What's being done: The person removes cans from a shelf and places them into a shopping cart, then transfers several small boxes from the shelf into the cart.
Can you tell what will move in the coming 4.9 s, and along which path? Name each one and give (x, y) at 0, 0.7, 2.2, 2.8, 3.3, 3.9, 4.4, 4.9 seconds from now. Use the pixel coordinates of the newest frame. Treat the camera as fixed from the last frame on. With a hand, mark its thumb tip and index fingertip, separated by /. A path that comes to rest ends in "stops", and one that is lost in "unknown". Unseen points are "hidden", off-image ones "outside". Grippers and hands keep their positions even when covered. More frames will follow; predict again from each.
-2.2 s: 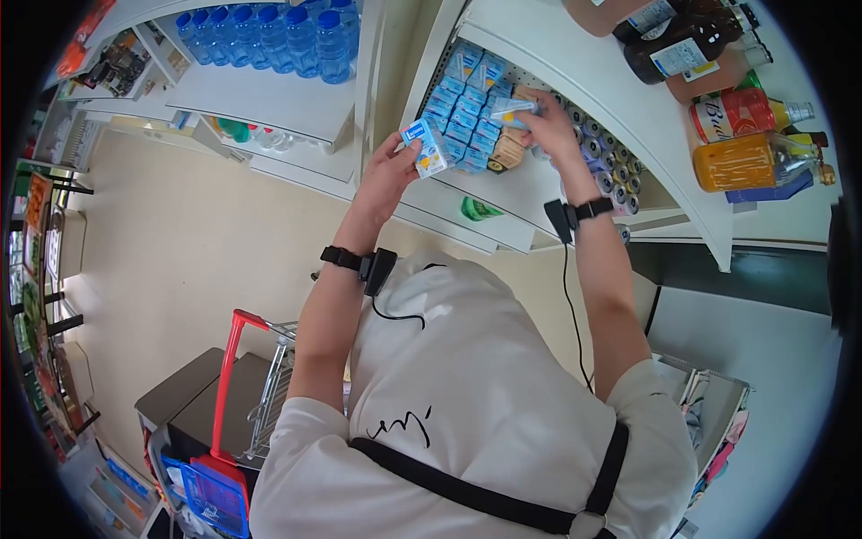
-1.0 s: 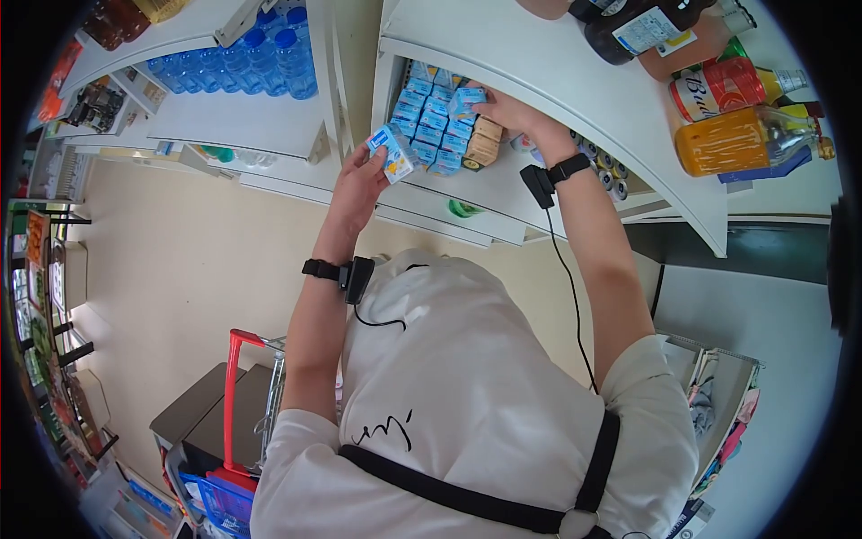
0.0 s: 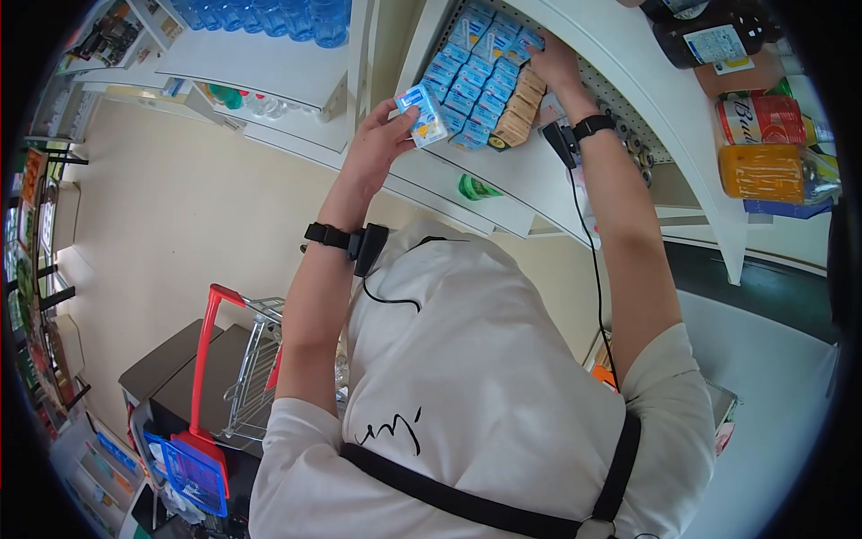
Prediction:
small blue and white drink carton: (422, 116) (425, 117) (436, 111) (454, 111) (481, 96) (523, 70) (521, 61) (508, 63)
left hand: (412, 107)/(416, 103) (418, 110)/(421, 104) (427, 105)/(428, 101) (442, 109)/(442, 100) (475, 90)/(490, 91) (516, 79)/(514, 67) (506, 67)/(488, 54) (492, 82)/(492, 64)
right hand: (527, 47)/(535, 34) (527, 44)/(538, 30) (528, 47)/(540, 34) (529, 48)/(535, 43) (498, 100)/(481, 82) (531, 67)/(541, 59) (523, 65)/(532, 61) (522, 71)/(527, 60)

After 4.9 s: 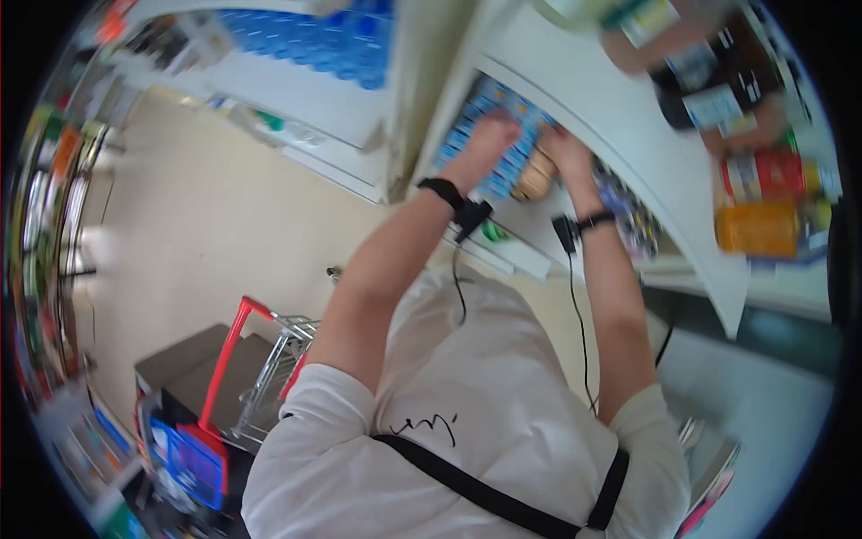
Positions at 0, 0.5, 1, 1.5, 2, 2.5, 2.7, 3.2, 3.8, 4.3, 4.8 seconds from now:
small blue and white drink carton: hidden hidden (414, 402) (414, 402) (410, 402) (384, 432) (352, 442) (412, 313) (499, 133) (507, 116) (497, 110)
small blue and white drink carton: hidden hidden (389, 404) (389, 404) (391, 399) (360, 427) (353, 416) (483, 299) (555, 170) hidden hidden
left hand: (516, 136)/(518, 118) (428, 195)/(426, 187) (365, 407)/(360, 402) (411, 419)/(412, 418) (406, 403)/(414, 406) (390, 432)/(392, 435) (359, 444)/(354, 445) (395, 319)/(391, 307) (504, 146)/(494, 120) (511, 120)/(512, 104) (505, 116)/(506, 101)
right hand: (544, 126)/(549, 116) (438, 200)/(436, 178) (379, 401)/(365, 402) (393, 405)/(393, 397) (394, 404)/(396, 391) (363, 433)/(362, 420) (363, 425)/(356, 411) (496, 315)/(477, 291) (561, 182)/(559, 167) (553, 129)/(559, 118) (552, 132)/(557, 119)

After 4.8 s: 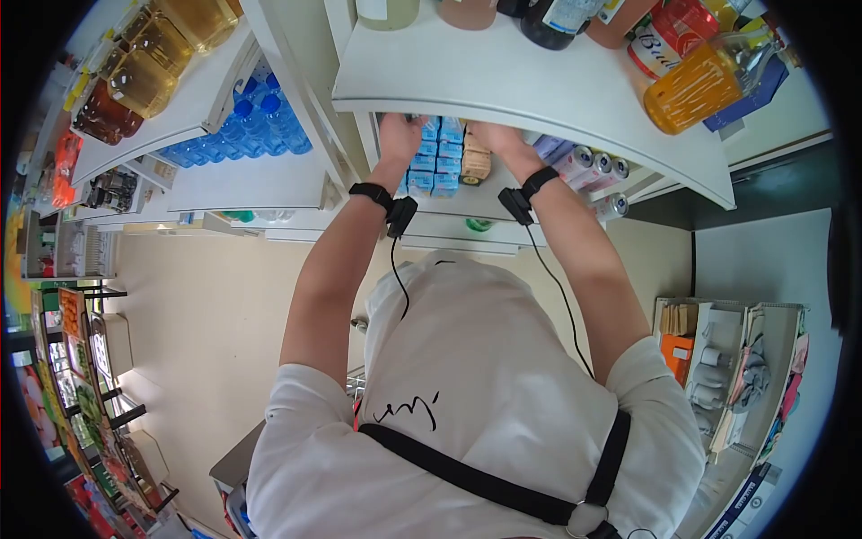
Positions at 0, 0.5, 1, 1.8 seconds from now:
left hand: (421, 120)/(415, 107) (420, 122)/(411, 105) (420, 125)/(424, 122) (414, 114)/(410, 107)

